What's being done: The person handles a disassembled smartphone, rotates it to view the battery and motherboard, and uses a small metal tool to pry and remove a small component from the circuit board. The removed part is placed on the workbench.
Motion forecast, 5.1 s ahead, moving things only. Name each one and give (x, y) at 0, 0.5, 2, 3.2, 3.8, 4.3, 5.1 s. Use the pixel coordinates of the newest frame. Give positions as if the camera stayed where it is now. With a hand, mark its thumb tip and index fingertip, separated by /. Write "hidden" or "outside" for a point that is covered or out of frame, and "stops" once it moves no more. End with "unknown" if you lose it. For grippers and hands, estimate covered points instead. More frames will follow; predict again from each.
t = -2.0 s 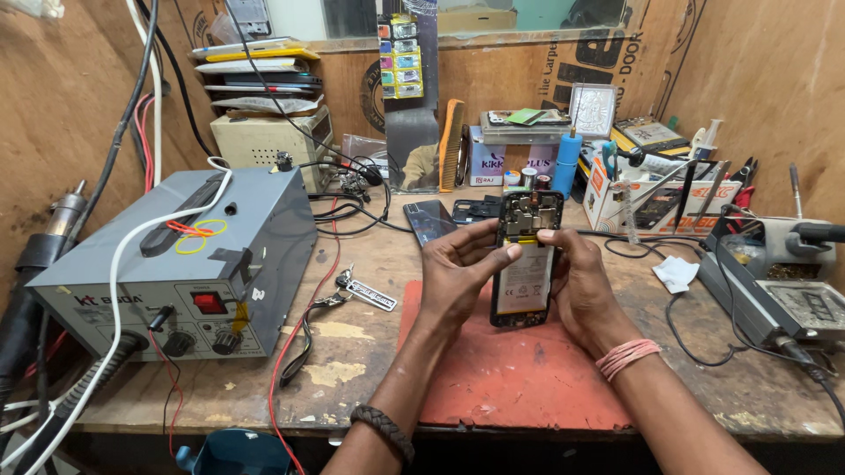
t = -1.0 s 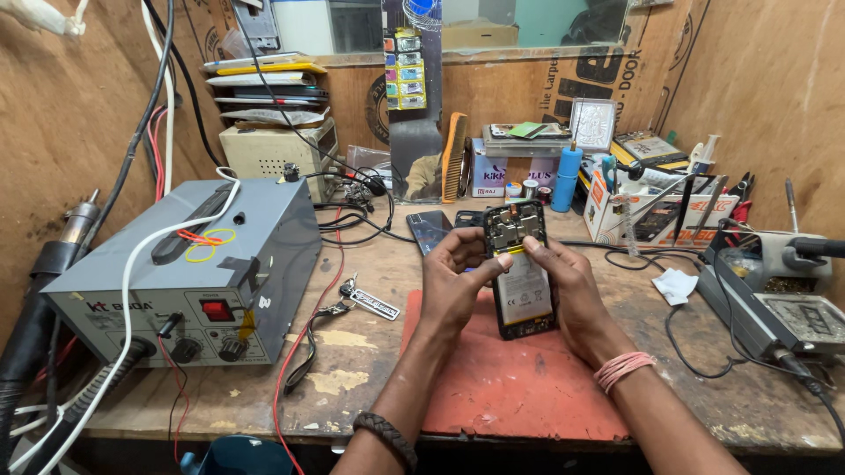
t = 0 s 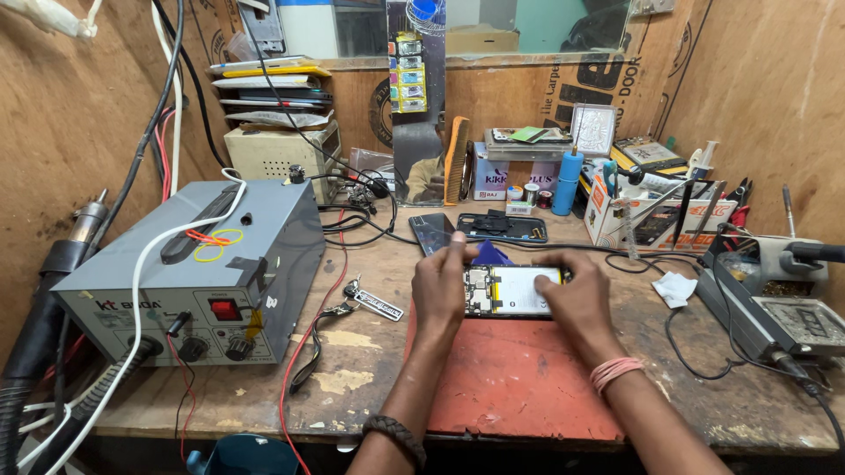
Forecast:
metal tweezers: (708, 214) (708, 214) (708, 214) (708, 214) (708, 214) (709, 208) (533, 278)
left hand: (462, 236)/(475, 256) (483, 281)/(467, 268) (488, 277)/(473, 276) (490, 274)/(471, 273) (492, 275)/(473, 273) (493, 275)/(473, 274) (489, 279)/(493, 249)
right hand: (543, 278)/(541, 261) (519, 283)/(519, 273) (651, 196)/(684, 180) (613, 188)/(617, 184) (723, 184)/(731, 178) (727, 192)/(721, 189) (571, 272)/(571, 270)

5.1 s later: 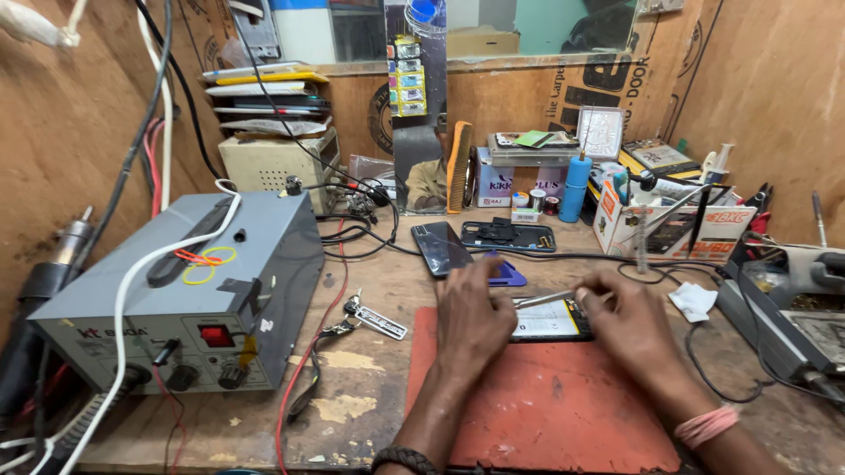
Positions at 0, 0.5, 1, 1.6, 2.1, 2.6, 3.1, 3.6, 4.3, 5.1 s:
opened smartphone with exposed battery: (532, 319) (532, 319) (532, 319) (514, 319) (507, 322) (505, 321) stops
metal tweezers: (544, 298) (553, 275) (512, 274) (517, 294) (519, 306) (520, 316) (521, 300) (522, 300) (511, 299) (507, 294)
left hand: (495, 296)/(499, 263) (513, 283)/(514, 271) (487, 283)/(484, 259) (488, 308)/(467, 280) (473, 349)/(475, 281) (462, 345)/(464, 297) (475, 339)/(476, 280) (478, 317)/(481, 281) stops
right hand: (583, 288)/(581, 285) (589, 271)/(584, 267) (523, 285)/(519, 271) (518, 306)/(512, 290) (516, 316)/(508, 301) (510, 324)/(496, 308) (511, 306)/(507, 290) (506, 304)/(503, 287) stops

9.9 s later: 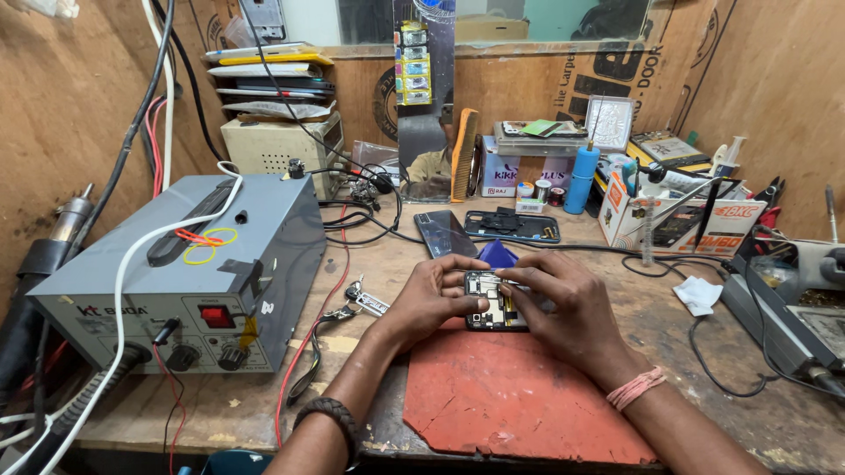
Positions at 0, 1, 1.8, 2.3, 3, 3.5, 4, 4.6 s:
metal tweezers: (516, 284) (508, 283) (504, 285) (505, 285) (535, 276) (528, 285) (515, 283) (514, 284)
right hand: (507, 291)/(503, 274) (510, 292)/(502, 273) (505, 293)/(501, 276) (506, 294)/(500, 277) (524, 280)/(520, 263) (519, 291)/(517, 274) (514, 293)/(511, 276) (514, 291)/(510, 278)

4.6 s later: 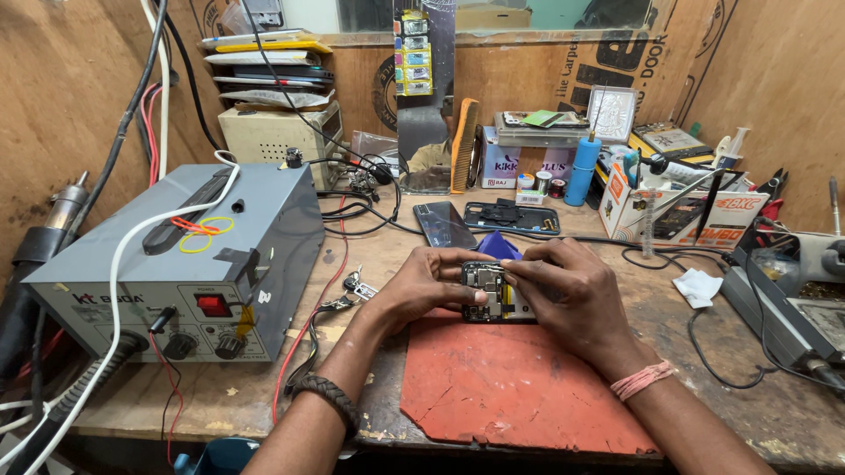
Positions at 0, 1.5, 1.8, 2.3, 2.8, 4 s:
metal tweezers: (512, 272) (502, 286) (530, 271) (534, 273) (522, 299) (523, 299)
left hand: (482, 299)/(492, 263) (481, 301)/(493, 262) (481, 300)/(493, 262) (478, 287)/(490, 256) (473, 278)/(481, 250) (471, 280)/(479, 256)
right hand: (513, 279)/(509, 265) (506, 294)/(503, 280) (518, 278)/(518, 265) (524, 282)/(524, 263) (511, 308)/(504, 294) (510, 310)/(505, 296)

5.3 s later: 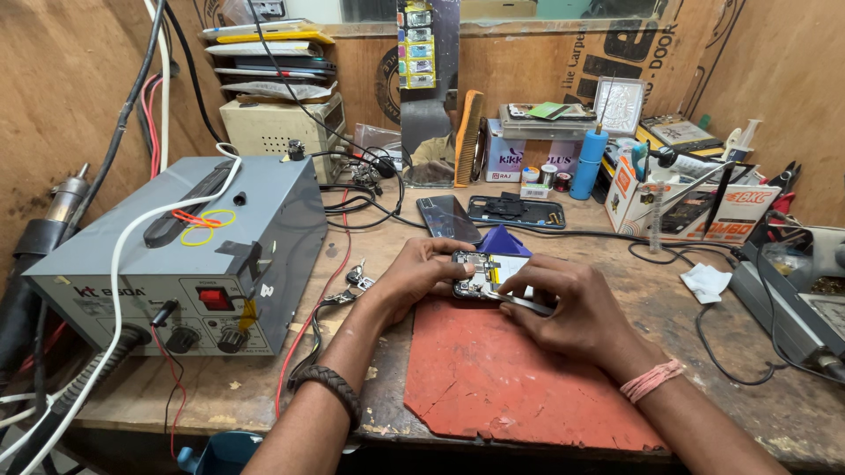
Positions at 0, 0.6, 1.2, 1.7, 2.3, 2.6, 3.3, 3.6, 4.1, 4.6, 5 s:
right hand: (506, 308)/(506, 295) (510, 301)/(512, 283) (506, 306)/(504, 294) (509, 300)/(504, 283) (499, 306)/(492, 289) (499, 308)/(492, 291) (492, 309)/(491, 293) (494, 313)/(488, 295) stops

